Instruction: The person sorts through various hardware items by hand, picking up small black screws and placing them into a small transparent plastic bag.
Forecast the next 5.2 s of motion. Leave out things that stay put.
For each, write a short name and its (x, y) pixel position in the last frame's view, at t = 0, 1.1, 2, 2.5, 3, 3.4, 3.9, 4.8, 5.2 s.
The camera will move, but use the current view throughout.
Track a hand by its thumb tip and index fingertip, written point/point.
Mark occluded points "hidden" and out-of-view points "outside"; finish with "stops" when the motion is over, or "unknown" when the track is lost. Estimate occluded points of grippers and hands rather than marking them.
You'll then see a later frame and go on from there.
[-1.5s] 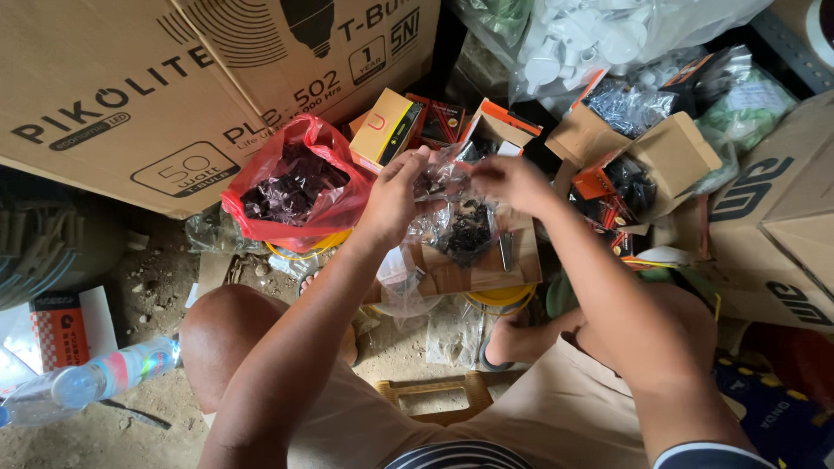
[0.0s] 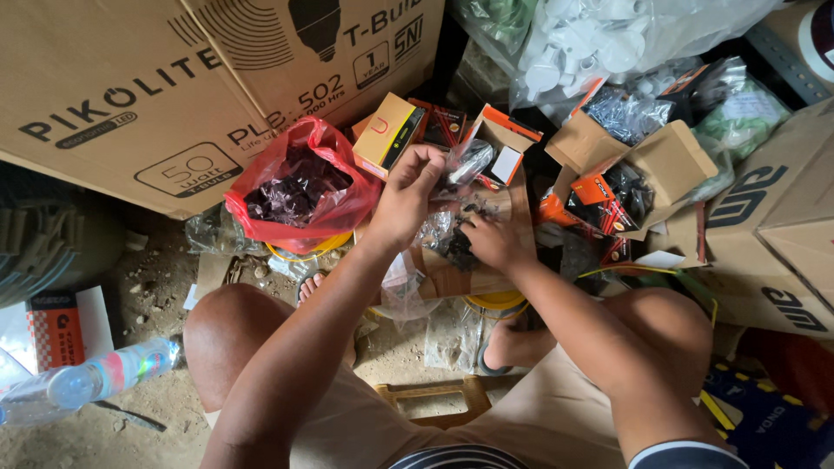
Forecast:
small black screw: hidden hidden hidden (500, 162) (477, 163) hidden hidden hidden hidden
small black screw: hidden hidden hidden hidden hidden hidden hidden (472, 200) (503, 137)
right hand: (470, 248)/(468, 230) (466, 213)/(467, 212) (471, 230)/(471, 232) (513, 162)/(501, 155) (490, 155)/(477, 154) (472, 211)/(477, 210) (468, 249)/(462, 232) (476, 206)/(471, 200) (511, 140)/(507, 127)

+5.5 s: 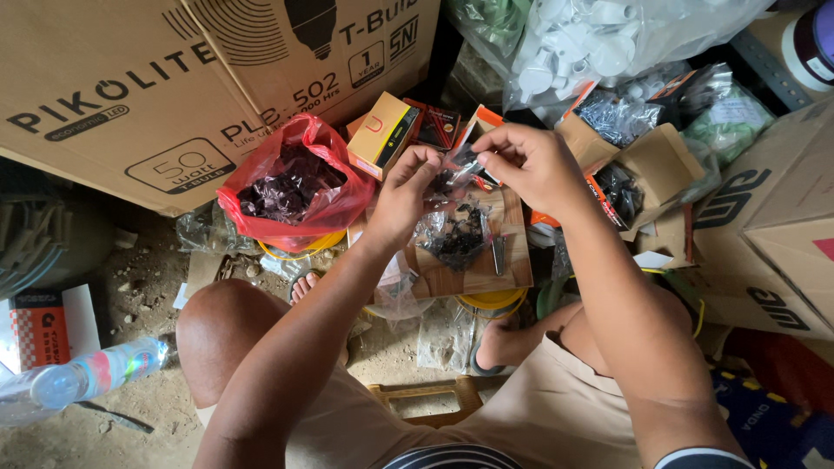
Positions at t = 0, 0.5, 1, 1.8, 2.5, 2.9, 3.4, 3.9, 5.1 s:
right hand: (483, 161)/(478, 149) (499, 136)/(492, 129) (474, 222)/(472, 225) (471, 232)/(473, 232) (478, 162)/(475, 154) (499, 135)/(488, 134) (452, 249)/(446, 232) (451, 253)/(453, 247) (494, 152)/(489, 137)

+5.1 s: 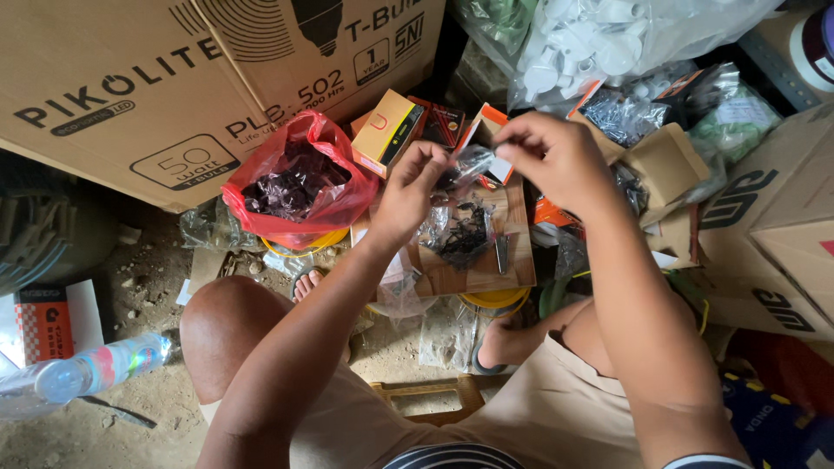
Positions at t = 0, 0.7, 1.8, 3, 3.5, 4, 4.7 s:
small transparent plastic bag: (465, 168) (467, 174) (469, 169) (473, 174) (467, 165) (453, 168) (448, 169)
left hand: (443, 156)/(447, 158) (452, 154)/(458, 154) (441, 160)/(459, 153) (447, 163)/(467, 158) (434, 155)/(455, 148) (424, 153)/(441, 151) (424, 151)/(437, 146)
right hand: (501, 149)/(496, 135) (489, 169)/(481, 176) (477, 191)/(473, 164) (486, 187)/(476, 186) (500, 168)/(491, 172) (471, 234)/(469, 234) (456, 240)/(459, 235)

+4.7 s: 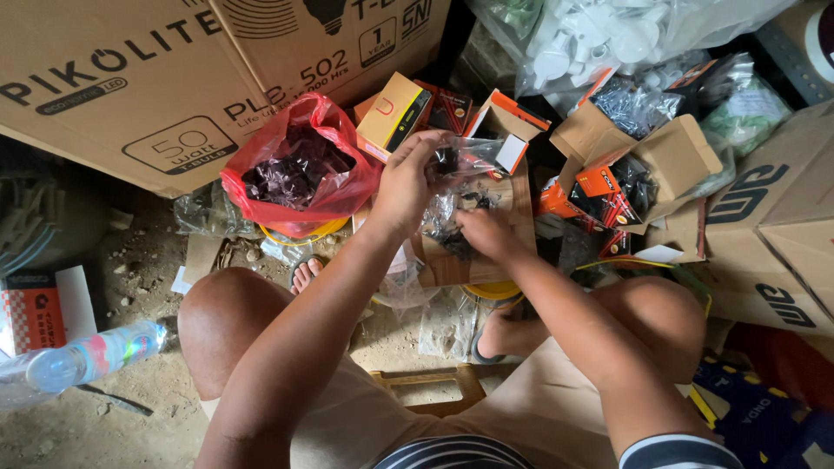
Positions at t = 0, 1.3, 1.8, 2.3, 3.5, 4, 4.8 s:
small transparent plastic bag: (461, 158) (468, 153) (478, 161) (480, 165) (464, 147) (464, 147) (467, 153)
small black screw: hidden (512, 163) (522, 125) (510, 145) hidden hidden hidden
left hand: (437, 138)/(451, 133) (432, 138)/(450, 135) (449, 150)/(467, 146) (451, 149)/(468, 147) (427, 135)/(444, 132) (429, 134)/(445, 131) (435, 138)/(447, 141)
right hand: (460, 230)/(463, 225) (518, 169)/(516, 161) (524, 126)/(525, 116) (517, 132)/(518, 123) (476, 227)/(485, 226) (470, 223)/(473, 232) (500, 148)/(499, 135)

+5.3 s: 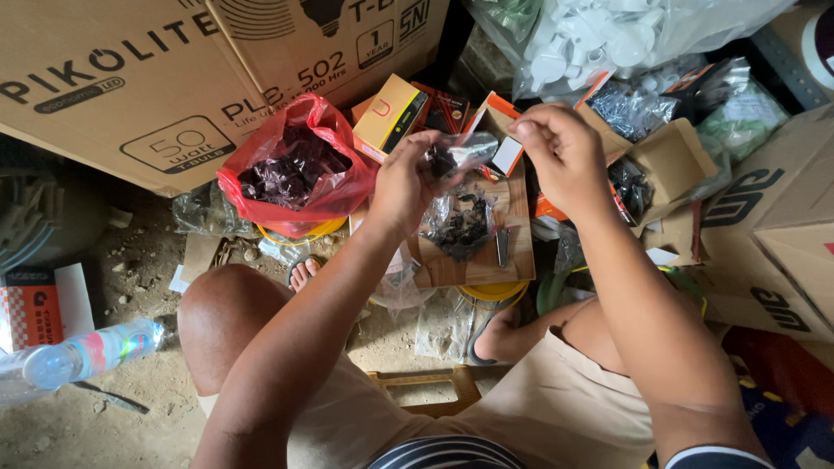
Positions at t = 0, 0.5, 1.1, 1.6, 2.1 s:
left hand: (426, 136)/(440, 136) (440, 143)/(444, 138) (428, 135)/(435, 132) (432, 132)/(437, 132) (446, 147)/(454, 148)
right hand: (522, 124)/(511, 126) (458, 226)/(460, 217) (456, 224)/(452, 224) (486, 161)/(482, 151) (505, 165)/(495, 149)

